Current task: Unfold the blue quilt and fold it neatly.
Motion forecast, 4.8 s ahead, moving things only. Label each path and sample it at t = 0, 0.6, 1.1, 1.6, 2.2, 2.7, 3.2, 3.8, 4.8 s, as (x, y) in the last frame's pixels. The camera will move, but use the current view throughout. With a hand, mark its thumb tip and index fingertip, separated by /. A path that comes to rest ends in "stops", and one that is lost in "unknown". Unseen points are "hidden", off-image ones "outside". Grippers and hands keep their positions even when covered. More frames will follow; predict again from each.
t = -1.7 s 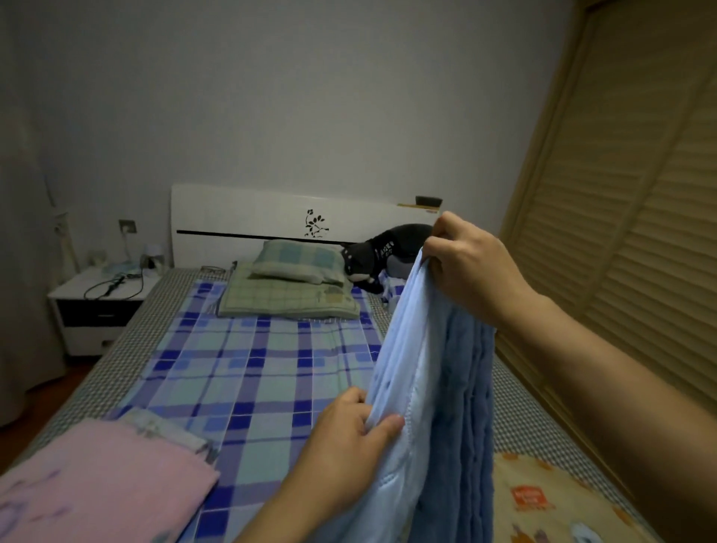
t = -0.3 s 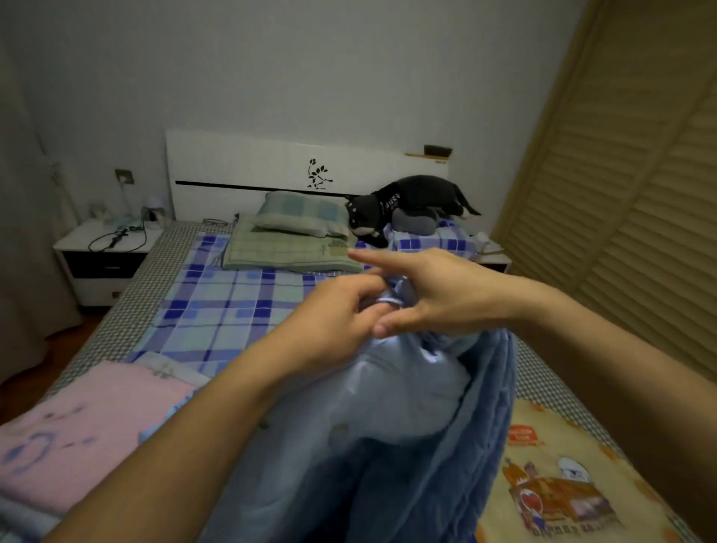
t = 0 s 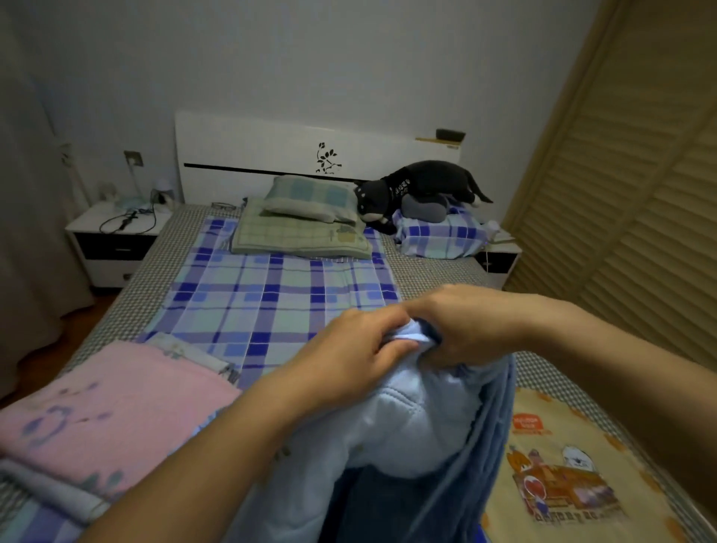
light blue embroidered quilt: (387, 442) (421, 403) (405, 413) (372, 469) (360, 489) (370, 511) (384, 535) outside (411, 241)
left hand: (420, 342)/(403, 344) (331, 465)/(342, 401) (275, 478)/(290, 469) (224, 438)/(208, 447) outside outside outside outside (213, 50)/(239, 28)
right hand: (418, 363)/(394, 333) (484, 248)/(482, 254) (467, 274)/(468, 275) (444, 395)/(465, 421) (472, 470)/(486, 482) outside outside outside (679, 104)/(688, 86)

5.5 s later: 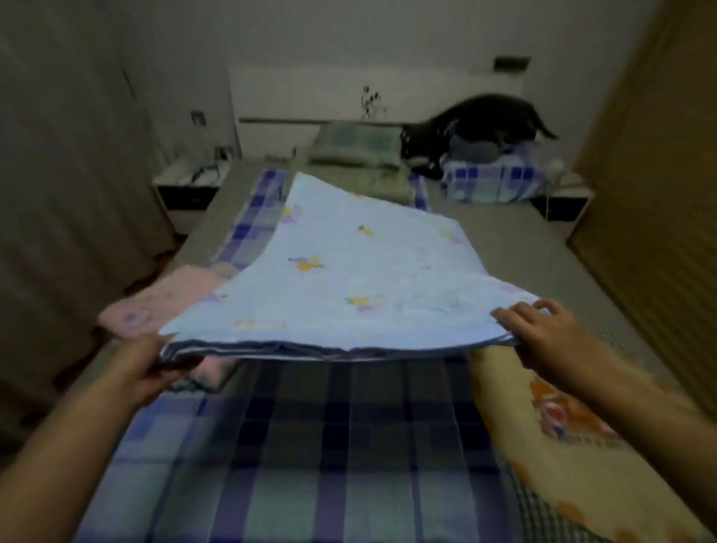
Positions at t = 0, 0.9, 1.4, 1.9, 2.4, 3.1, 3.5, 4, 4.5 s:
light blue embroidered quilt: (358, 280) (369, 392) (374, 408) (367, 410) (369, 408) (369, 421) (368, 421) (366, 416) (371, 389)
left hand: (203, 334)/(196, 325) (207, 512)/(207, 507) (222, 541)/(204, 533) (234, 489)/(230, 488) (291, 489)/(298, 447) outside (250, 520)/(264, 517) (237, 521)/(249, 523) (216, 523)/(216, 520)
right hand: (527, 339)/(501, 311) (517, 488)/(509, 484) outside (417, 537)/outside (432, 519)/(449, 485) outside (475, 509)/(467, 506) (503, 519)/(493, 518) (536, 534)/(547, 529)

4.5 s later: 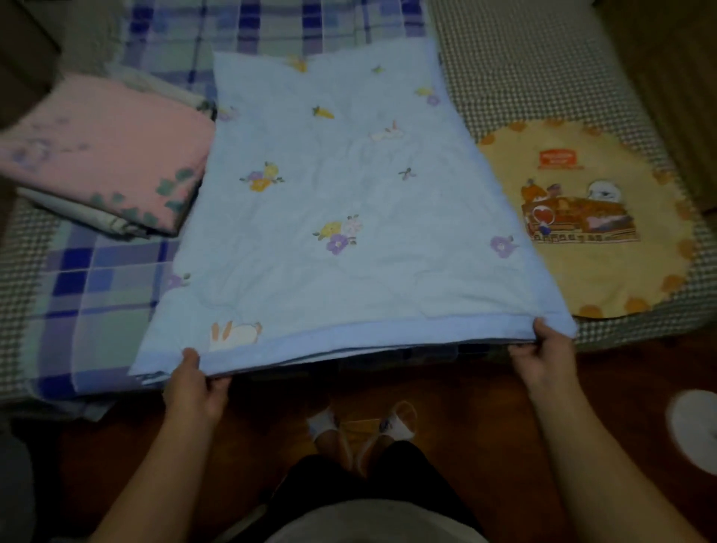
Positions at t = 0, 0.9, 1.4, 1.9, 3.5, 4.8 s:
light blue embroidered quilt: (347, 202) (342, 215) (356, 121) outside (385, 219) (384, 245)
left hand: (197, 342)/(199, 340) (202, 351)/(212, 349) unknown
right hand: (523, 312)/(531, 307) (518, 308)/(515, 311) unknown

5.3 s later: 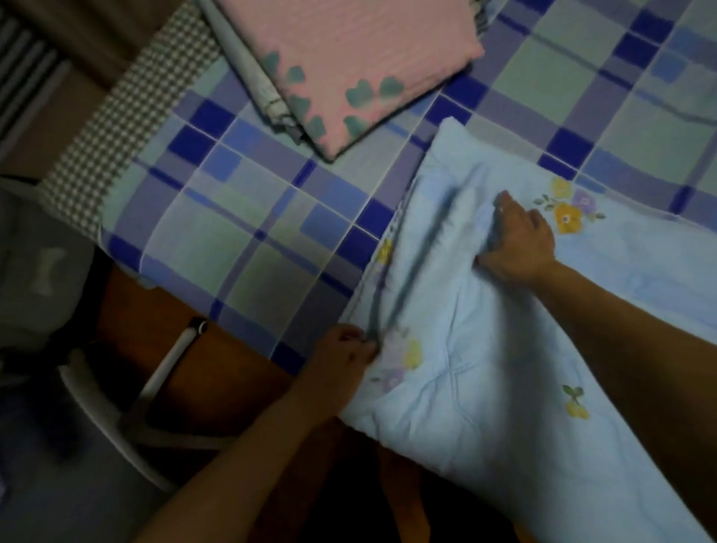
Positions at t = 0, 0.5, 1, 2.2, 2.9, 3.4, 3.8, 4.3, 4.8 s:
light blue embroidered quilt: (532, 336) (526, 331) (521, 335) (526, 365) (550, 330) stops
left hand: (375, 348)/(368, 347) (334, 373)/(340, 359) (329, 376)/(338, 370) (519, 226)/(502, 215) (500, 151)/(487, 155) (598, 278)/(605, 239) (568, 235)/(561, 198) (534, 240)/(541, 198) (412, 335)/(406, 297)
right hand: (467, 256)/(500, 198) (494, 234)/(508, 233) (505, 244)/(516, 240) outside outside outside outside (703, 253)/outside (692, 462)/(706, 441)

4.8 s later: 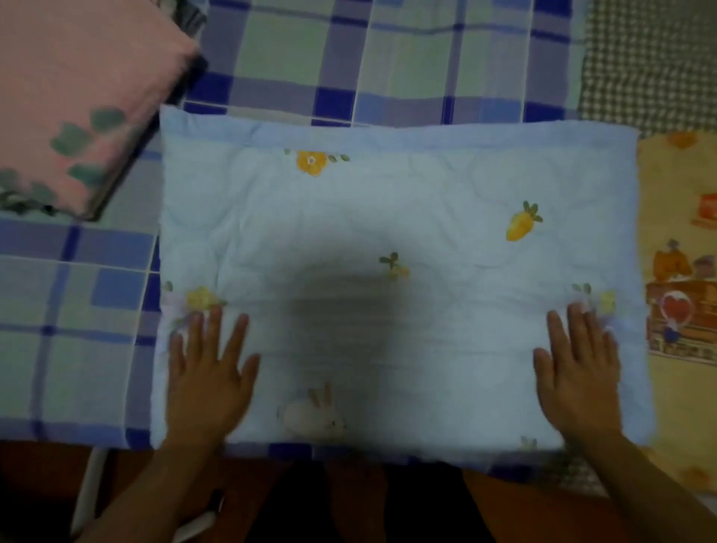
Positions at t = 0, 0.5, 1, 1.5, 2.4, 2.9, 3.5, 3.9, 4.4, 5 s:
light blue embroidered quilt: (401, 286) (401, 286) (401, 286) (401, 286) (401, 286) (398, 297) (399, 316) (521, 293) (525, 305) (520, 299)
left hand: (253, 358)/(237, 321) (342, 267)/(330, 235) (285, 170)/(262, 136) (367, 378)/(353, 336) (226, 297)/(193, 269) (234, 295)/(201, 257) (210, 340)/(239, 293) outside/(669, 233) (533, 338)/(511, 277) (556, 336)/(549, 283)
right hand: (539, 350)/(551, 321) (465, 265)/(482, 235) (447, 169)/(470, 134) (449, 362)/(464, 323) (376, 140)/(395, 121) (356, 351)/(380, 316) (385, 332)/(379, 327) (679, 206)/(658, 204) (679, 234)/(671, 217) (619, 202)/(645, 185)

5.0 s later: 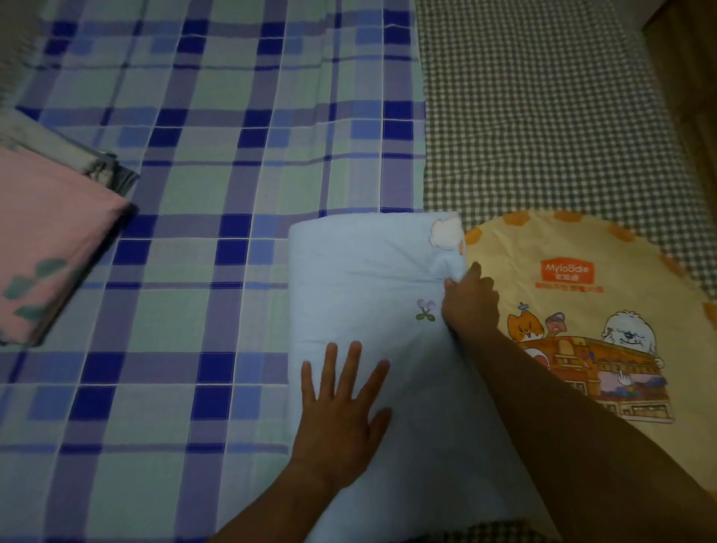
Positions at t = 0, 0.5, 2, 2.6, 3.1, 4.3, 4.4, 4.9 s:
light blue embroidered quilt: (398, 369) (393, 365) (169, 374) (114, 372) (121, 368) (104, 383) (104, 383) (126, 371)
left hand: (387, 409)/(380, 361) (389, 418)/(385, 376) (107, 432)/(125, 429) (20, 421)/(9, 385) (67, 465)/(80, 421) (89, 442)/(83, 445) (124, 410)/(131, 384) (17, 373)/(3, 368)
right hand: (449, 281)/(471, 264) (421, 322)/(430, 288) (213, 410)/(214, 413) (212, 439)/(216, 451) (248, 391)/(251, 395) (150, 393)/(157, 353) (103, 374)/(128, 333) (249, 349)/(282, 334)

